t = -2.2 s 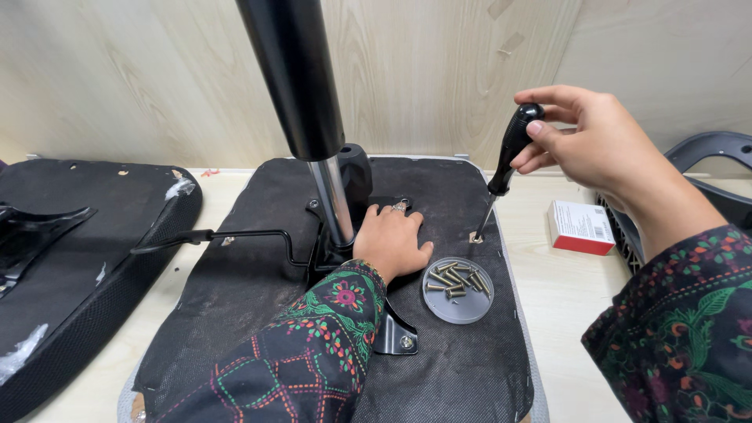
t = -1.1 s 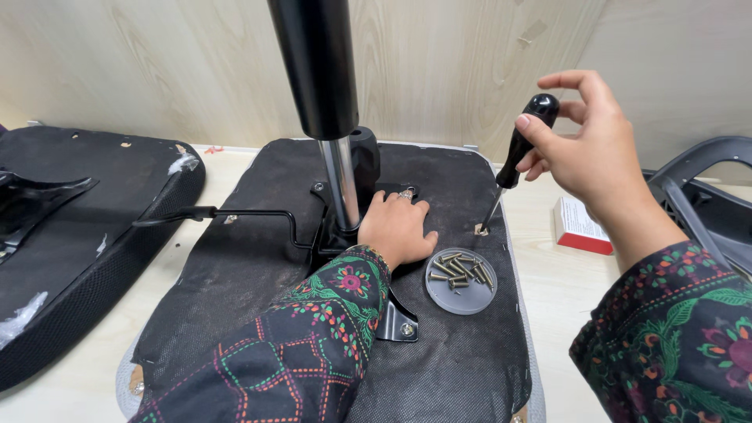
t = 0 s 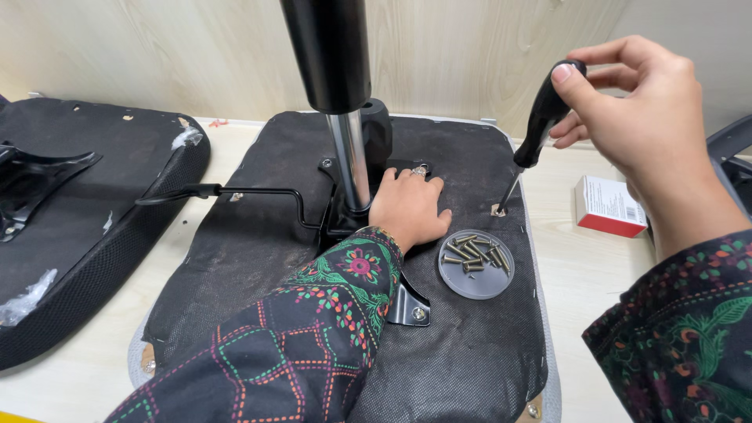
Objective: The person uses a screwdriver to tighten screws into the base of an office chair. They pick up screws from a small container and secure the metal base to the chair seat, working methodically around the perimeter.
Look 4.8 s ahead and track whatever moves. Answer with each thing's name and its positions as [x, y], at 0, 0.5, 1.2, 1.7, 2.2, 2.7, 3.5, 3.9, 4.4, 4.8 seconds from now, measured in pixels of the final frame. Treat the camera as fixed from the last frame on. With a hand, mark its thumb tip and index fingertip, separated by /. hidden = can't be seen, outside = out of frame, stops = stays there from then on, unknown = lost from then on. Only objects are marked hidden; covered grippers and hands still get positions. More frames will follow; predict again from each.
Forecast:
black-handled screwdriver: [532, 137] [542, 136] [533, 138] [543, 136] [543, 140] [543, 142] [548, 140] [537, 143] [541, 144] [541, 137]
right hand: [556, 71]/[572, 56] [575, 82]/[573, 55] [564, 77]/[558, 59] [573, 80]/[561, 54] [565, 88]/[571, 46] [561, 92]/[587, 79] [568, 83]/[561, 67] [552, 91]/[581, 73] [552, 95]/[583, 75] [564, 82]/[557, 55]

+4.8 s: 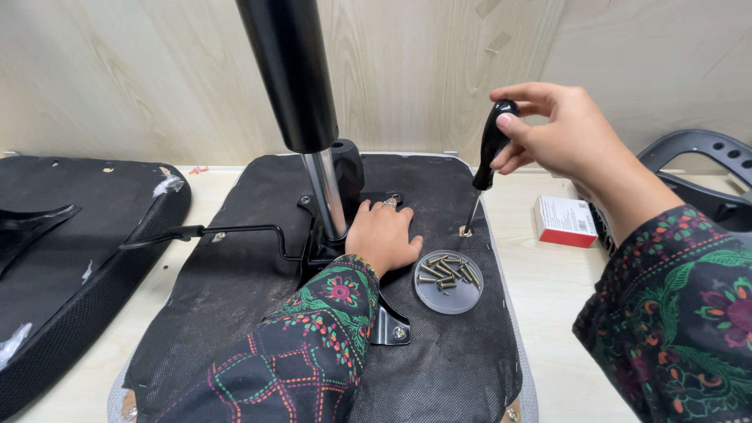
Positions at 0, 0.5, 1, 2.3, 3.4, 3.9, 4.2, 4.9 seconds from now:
right hand: [499, 118]/[492, 97] [503, 109]/[494, 90] [498, 112]/[515, 90] [496, 113]/[490, 98] [509, 112]/[514, 105] [490, 116]/[515, 114] [503, 114]/[499, 102] [482, 122]/[494, 110]

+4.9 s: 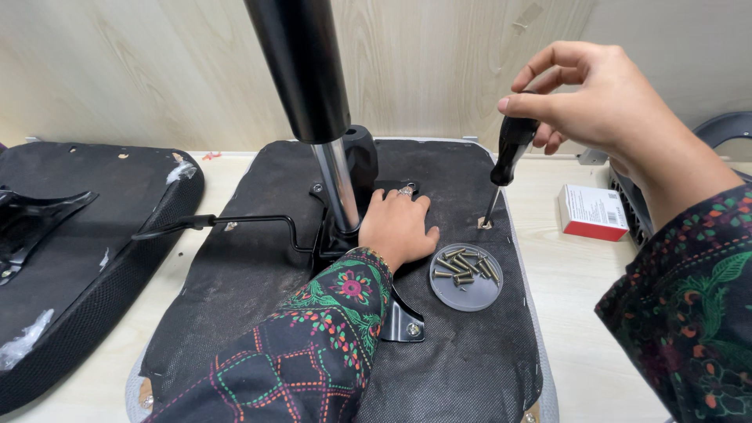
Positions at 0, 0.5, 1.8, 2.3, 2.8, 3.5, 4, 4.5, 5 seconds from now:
black-handled screwdriver: [508, 160] [507, 156] [505, 159] [517, 158] [510, 159] [521, 157] [528, 157] [522, 153] [530, 156]
left hand: [435, 232]/[417, 211] [432, 232]/[415, 212] [433, 232]/[415, 211] [460, 223]/[451, 195] [506, 195]/[501, 185] [510, 198]/[510, 192] [507, 202]/[510, 195] [506, 202]/[505, 200] [505, 203]/[503, 197]
right hand: [507, 107]/[521, 93] [524, 99]/[531, 84] [517, 114]/[512, 85] [531, 104]/[553, 90] [533, 108]/[524, 94] [546, 105]/[546, 94] [554, 94]/[561, 86] [555, 97]/[555, 79] [551, 96]/[577, 90]

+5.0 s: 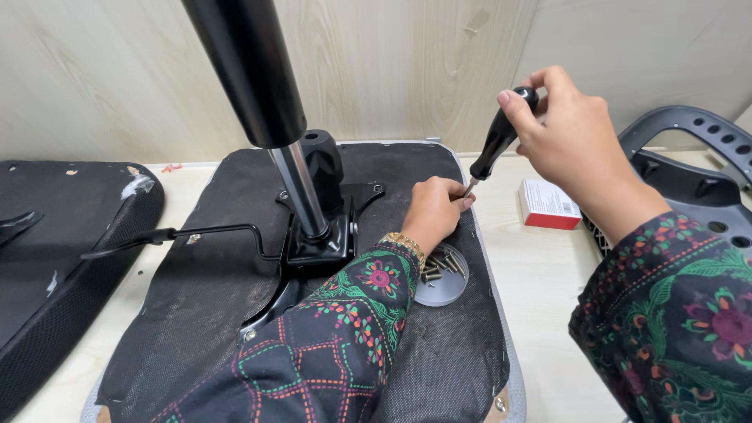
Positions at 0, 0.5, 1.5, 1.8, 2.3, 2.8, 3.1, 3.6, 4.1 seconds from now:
black-handled screwdriver: [489, 154] [458, 189] [396, 203] [413, 217] stops
left hand: [471, 200]/[469, 195] [415, 216]/[421, 198] [289, 173]/[299, 166] [314, 175]/[311, 150] [323, 187]/[322, 179] [324, 189]/[319, 181] [329, 191]/[317, 181] [300, 201]/[310, 180] [284, 178]/[297, 174]
right hand: [503, 97]/[527, 91] [473, 156]/[483, 139] [369, 239]/[380, 225] [373, 222]/[407, 187] [378, 232]/[400, 191] [383, 235]/[397, 194] [383, 235]/[396, 192] [424, 192]/[412, 181] [416, 273]/[422, 255]

